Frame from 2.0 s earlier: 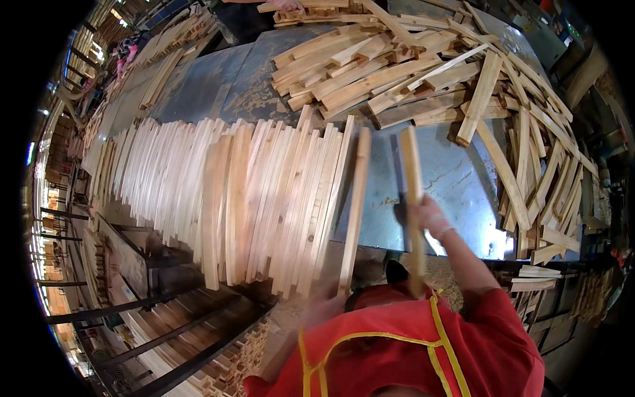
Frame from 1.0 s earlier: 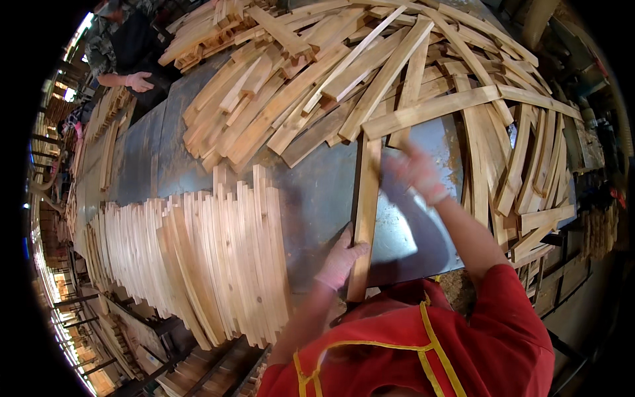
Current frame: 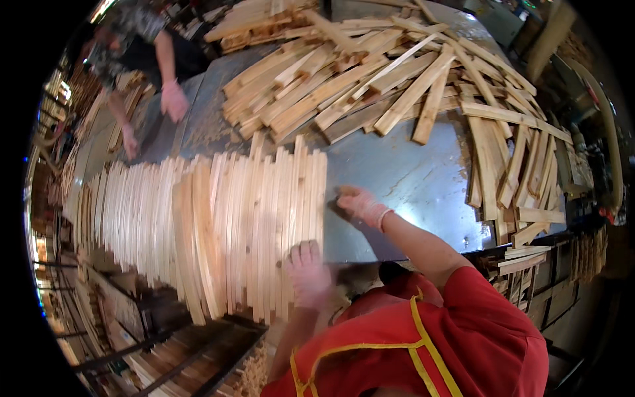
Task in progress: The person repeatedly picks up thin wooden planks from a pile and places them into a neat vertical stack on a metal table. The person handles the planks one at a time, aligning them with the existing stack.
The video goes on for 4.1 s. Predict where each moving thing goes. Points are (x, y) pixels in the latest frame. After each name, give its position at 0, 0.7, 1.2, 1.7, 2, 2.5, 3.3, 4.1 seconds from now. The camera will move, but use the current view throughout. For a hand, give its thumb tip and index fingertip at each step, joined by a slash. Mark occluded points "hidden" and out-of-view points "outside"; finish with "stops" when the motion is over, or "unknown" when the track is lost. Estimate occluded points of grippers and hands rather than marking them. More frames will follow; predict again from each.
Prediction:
thin wooden plank: (415, 89) (415, 89) (415, 89) (415, 89) (379, 159) (420, 193) (417, 212) (426, 202)
thin wooden plank: (433, 102) (426, 106) (426, 199) (361, 205) (333, 216) (333, 216) hidden hidden
thin wooden plank: hidden hidden (532, 116) (532, 116) (532, 116) (440, 141) (335, 214) (335, 220)
left hand: (328, 265)/(312, 241) (329, 258)/(316, 235) (367, 232)/(351, 205) (363, 255)/(351, 241) (324, 264)/(310, 242) (376, 226)/(361, 202) (338, 277)/(319, 253) (392, 271)/(387, 262)
right hand: (342, 197)/(343, 189) (411, 111)/(426, 109) (412, 225)/(414, 214) (387, 215)/(384, 203) (389, 164)/(380, 153) (443, 155)/(434, 142) (333, 215)/(337, 208) (470, 132)/(477, 122)

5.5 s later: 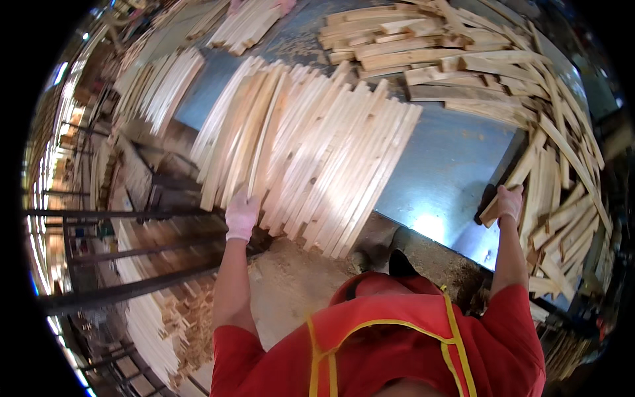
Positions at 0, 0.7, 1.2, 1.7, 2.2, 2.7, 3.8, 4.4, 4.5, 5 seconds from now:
bundle of pale wooden planks: (362, 174) (368, 178) (394, 175) (427, 54) (365, 170) (367, 170) (367, 175) (368, 178) (371, 174) (358, 169)
left hand: (252, 198)/(244, 187) (306, 246)/(305, 243) (376, 171)/(348, 161) (380, 118)/(343, 74) (314, 168)/(325, 149) (337, 253)/(342, 260) (305, 231)/(312, 232) (334, 194)/(317, 170) (327, 210)/(315, 176) (320, 192)/(303, 162)
right hand: (498, 187)/(510, 185) (414, 188)/(420, 170) (411, 178)/(424, 164) (460, 141)/(489, 101) (396, 204)/(408, 184) (393, 204)/(390, 179) (404, 197)/(407, 187) (387, 198)/(395, 182) (379, 196)/(389, 181) (333, 166)/(337, 160)

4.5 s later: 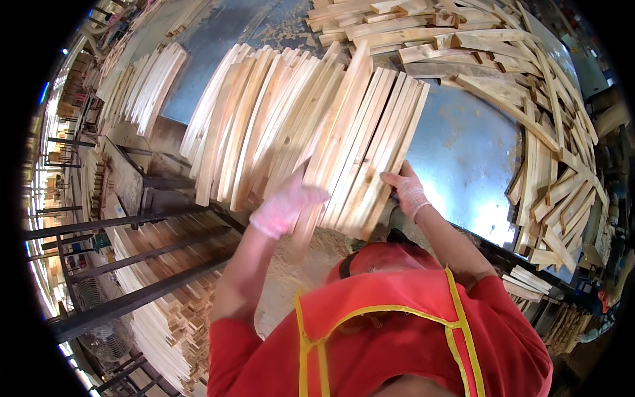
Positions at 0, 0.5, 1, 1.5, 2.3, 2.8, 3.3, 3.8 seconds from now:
bundle of pale wooden planks: (369, 154) (357, 149) (343, 146) (352, 151) (335, 125) (274, 115) (240, 113) (240, 113)
thin wooden plank: (511, 111) (511, 111) (511, 111) (511, 111) (511, 111) (511, 111) (511, 111) (437, 115)
left hand: (329, 193)/(311, 160) (318, 177)/(297, 147) (290, 174)/(274, 143) (372, 183)/(373, 162) (300, 167)/(276, 136) (232, 145)/(220, 122) (208, 142)/(196, 116) (377, 164)/(389, 129)
right hand: (378, 175)/(386, 160) (329, 149)/(332, 142) (364, 149)/(387, 140) (391, 168)/(397, 165) (364, 151)/(373, 144) (280, 131)/(278, 131) (348, 93)/(356, 79) (427, 126)/(434, 106)

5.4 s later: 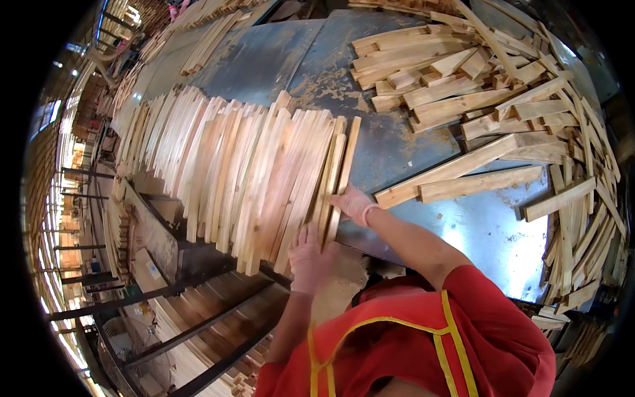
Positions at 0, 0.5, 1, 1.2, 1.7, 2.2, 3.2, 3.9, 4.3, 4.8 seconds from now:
pair of wooden planks: (464, 177) (456, 190) (433, 158) (383, 192) (352, 200) (359, 203) (325, 204) (331, 167) hidden hidden
thin wooden plank: hidden hidden hidden hidden hidden (552, 186) (490, 190) (414, 201) (333, 169) (332, 191)
thin wooden plank: hidden hidden hidden hidden (490, 153) (490, 153) (490, 153) (490, 153) (490, 153) (483, 170)
left hand: (332, 249)/(312, 227) (310, 240)/(296, 218) (284, 283)/(280, 279) (294, 266)/(302, 268) (327, 259)/(304, 242) (337, 244)/(313, 223) (282, 244)/(259, 222) (328, 207)/(314, 184) (352, 226)/(338, 197) (359, 224)/(350, 193)
right hand: (328, 200)/(336, 190) (460, 204)/(455, 173) (421, 146)/(431, 124) (385, 162)/(400, 143) (350, 205)/(371, 179) (355, 204)/(375, 180) (460, 199)/(457, 173) (399, 154)/(403, 141) (353, 161)/(356, 157) (455, 171)/(453, 157)

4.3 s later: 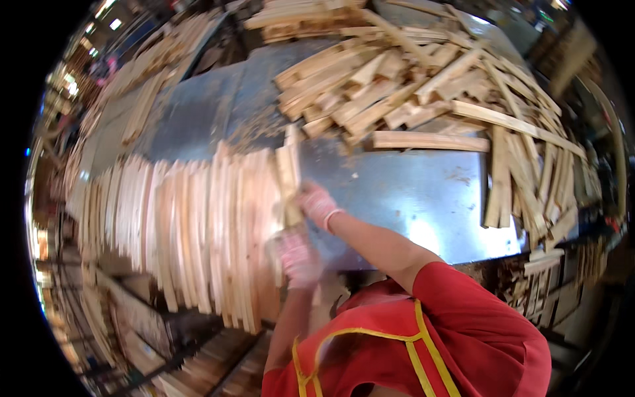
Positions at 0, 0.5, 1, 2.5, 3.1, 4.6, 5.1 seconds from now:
thin wooden plank: (290, 198) (294, 220) (294, 220) hidden hidden hidden hidden
thin wooden plank: (431, 142) (428, 160) (366, 216) hidden hidden hidden hidden
thin wooden plank: (511, 121) (511, 121) (415, 137) hidden hidden hidden hidden
thin wooden plank: hidden hidden (511, 138) (459, 200) (397, 196) hidden hidden
pair of wooden planks: hidden hidden hidden (512, 160) (464, 187) (321, 225) hidden
thin wooden plank: hidden hidden hidden hidden hidden (395, 211) (322, 252)
thin wooden plank: hidden hidden hidden hidden hidden (391, 129) (340, 250)
left hand: (322, 249)/(301, 225) (328, 245)/(312, 218) (359, 241)/(346, 220) (414, 244)/(407, 210) (382, 260)/(373, 243) (387, 266)/(370, 243) (326, 299)/(318, 297)
right hand: (307, 187)/(308, 184) (403, 170)/(398, 158) (424, 157)/(419, 135) (457, 185)/(459, 170) (459, 192)/(474, 178) (414, 162)/(410, 143) (341, 252)/(348, 228)

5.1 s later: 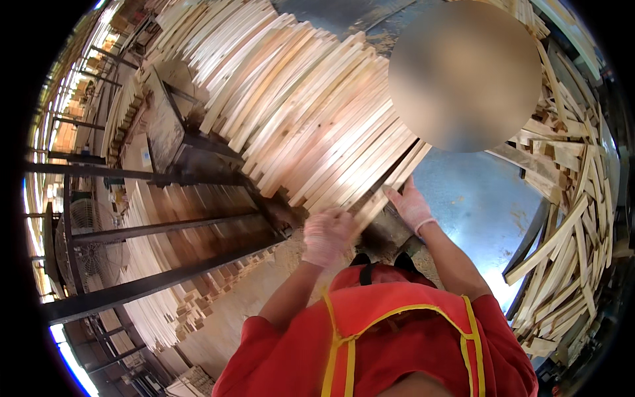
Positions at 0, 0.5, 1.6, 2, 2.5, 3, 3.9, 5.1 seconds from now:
thin wooden plank: (392, 187) (396, 175) (428, 188) (407, 178) (393, 167) (384, 167) hidden hidden
thin wooden plank: hidden hidden hidden (500, 151) (500, 151) (500, 151) (431, 171) hidden
thin wooden plank: hidden hidden hidden hidden (553, 200) (566, 191) (433, 189) (406, 173)
thin wooden plank: hidden hidden hidden hidden hidden hidden (562, 193) (522, 193)
thin wooden plank: hidden hidden hidden hidden hidden (552, 256) (552, 256) (535, 230)
left hand: (346, 219)/(339, 213) (299, 207)/(308, 215) (311, 212)/(318, 217) (309, 180)/(323, 177) (313, 182)/(320, 156) (344, 137)/(343, 110) (395, 234)/(387, 210) (459, 228)/(455, 199)
right hand: (390, 190)/(407, 177) (398, 190)/(410, 180) (418, 180)/(431, 177) (404, 170)/(423, 169) (385, 179)/(402, 161) (528, 198)/(545, 196) (418, 196)/(435, 184) (522, 240)/(538, 222)

